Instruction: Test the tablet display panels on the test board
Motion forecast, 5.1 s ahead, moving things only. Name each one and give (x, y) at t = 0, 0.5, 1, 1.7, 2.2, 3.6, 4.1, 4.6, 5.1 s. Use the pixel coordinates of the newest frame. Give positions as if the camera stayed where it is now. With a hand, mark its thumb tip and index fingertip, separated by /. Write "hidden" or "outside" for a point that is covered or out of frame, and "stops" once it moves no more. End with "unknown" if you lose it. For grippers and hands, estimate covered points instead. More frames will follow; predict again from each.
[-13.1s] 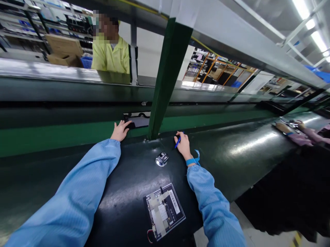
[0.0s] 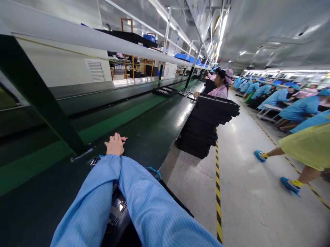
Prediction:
left hand: (121, 146)/(120, 134) (122, 146)/(120, 135) (113, 136)/(110, 130) (141, 146)/(144, 137) (164, 139)/(163, 129) stops

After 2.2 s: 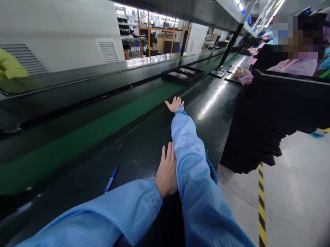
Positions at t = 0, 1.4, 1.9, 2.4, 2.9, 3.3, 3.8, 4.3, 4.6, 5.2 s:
blue pen: (111, 180) (111, 180) (111, 180) (111, 180) (111, 180) (111, 180) (111, 180) (111, 180) (111, 180) (138, 165)
left hand: (185, 172)/(183, 149) (182, 167)/(178, 147) (182, 167)/(180, 146) (183, 167)/(179, 147) (182, 167)/(177, 147) (177, 163)/(175, 151) (172, 216)/(168, 192) (122, 233)/(117, 223) (124, 225)/(117, 218) (134, 209)/(125, 204)
right hand: (164, 101)/(174, 97) (176, 98)/(177, 98) (176, 98)/(176, 98) (177, 98)/(177, 98) (175, 107)/(178, 104) (182, 135)/(187, 129) (185, 159)/(192, 150) (181, 177)/(189, 168) (178, 174)/(185, 165) (179, 173)/(187, 165)

